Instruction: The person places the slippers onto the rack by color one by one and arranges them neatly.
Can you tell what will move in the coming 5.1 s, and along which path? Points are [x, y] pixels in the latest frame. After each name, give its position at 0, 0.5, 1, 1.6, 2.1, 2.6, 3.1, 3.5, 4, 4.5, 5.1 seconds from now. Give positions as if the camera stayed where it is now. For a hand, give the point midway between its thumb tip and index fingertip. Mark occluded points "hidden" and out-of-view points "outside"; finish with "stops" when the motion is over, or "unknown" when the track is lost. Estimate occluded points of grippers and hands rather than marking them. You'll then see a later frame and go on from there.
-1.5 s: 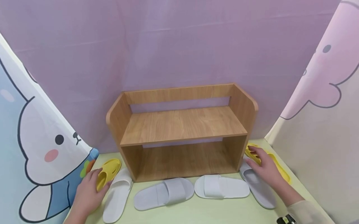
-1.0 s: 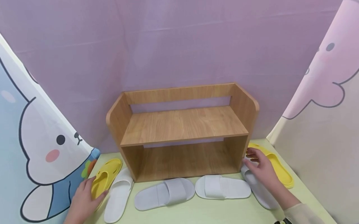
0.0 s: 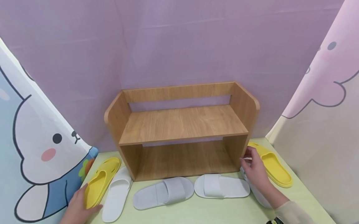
yellow slipper: [102, 180] [101, 182] [101, 181] [100, 178] [95, 169] [94, 162] [90, 154] [86, 146] [82, 137] [83, 131] [96, 128]
left hand: [93, 198] [90, 201] [90, 199] [88, 192] [83, 184] [83, 178] [82, 172] [79, 165] [75, 156] [75, 153] [89, 149]

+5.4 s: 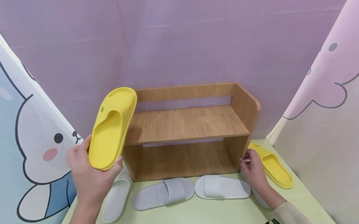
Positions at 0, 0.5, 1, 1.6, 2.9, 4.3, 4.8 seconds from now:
yellow slipper: [112, 128] [131, 126] [139, 129] stops
left hand: [104, 148] [124, 144] [134, 143] [136, 141] [136, 138] [119, 155] [122, 161]

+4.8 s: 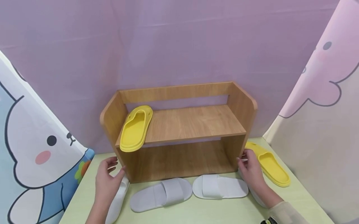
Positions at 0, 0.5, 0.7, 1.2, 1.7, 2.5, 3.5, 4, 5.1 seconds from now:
yellow slipper: [269, 164] [269, 164] [269, 164] [269, 164] [269, 164] [263, 159] [264, 160] [263, 159] [272, 138]
left hand: [118, 163] [122, 166] [123, 167] [125, 168] stops
right hand: [238, 157] [238, 156] [238, 156] [238, 156] [241, 157] [267, 160] [273, 168] [272, 168] [279, 150]

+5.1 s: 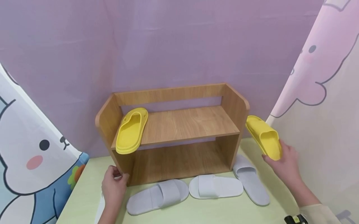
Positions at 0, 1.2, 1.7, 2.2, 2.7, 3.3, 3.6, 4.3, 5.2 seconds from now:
yellow slipper: [264, 137] [272, 118] [265, 116] [249, 119] [235, 123] [215, 126] [204, 129] [184, 128] [172, 121]
right hand: [271, 149] [278, 134] [271, 135] [258, 137] [244, 139] [225, 141] [215, 142] [194, 137] [178, 127]

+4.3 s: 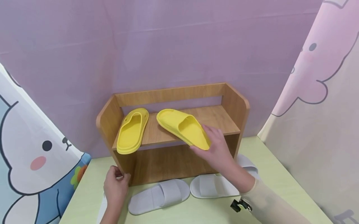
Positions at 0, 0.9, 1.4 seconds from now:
yellow slipper: [184, 128] [172, 121] [168, 120]
right hand: [194, 137] [178, 127] [174, 126]

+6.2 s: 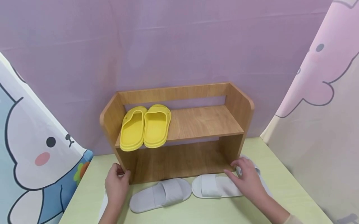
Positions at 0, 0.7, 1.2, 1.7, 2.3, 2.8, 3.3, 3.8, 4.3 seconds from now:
gray slipper: [259, 174] [259, 174] [259, 174] [251, 177] [252, 176] [252, 169] [254, 158] [255, 151] [259, 142]
right hand: [227, 170] [246, 173] [253, 180] [255, 184] [255, 184] [257, 178] [259, 172] [259, 167] [260, 158]

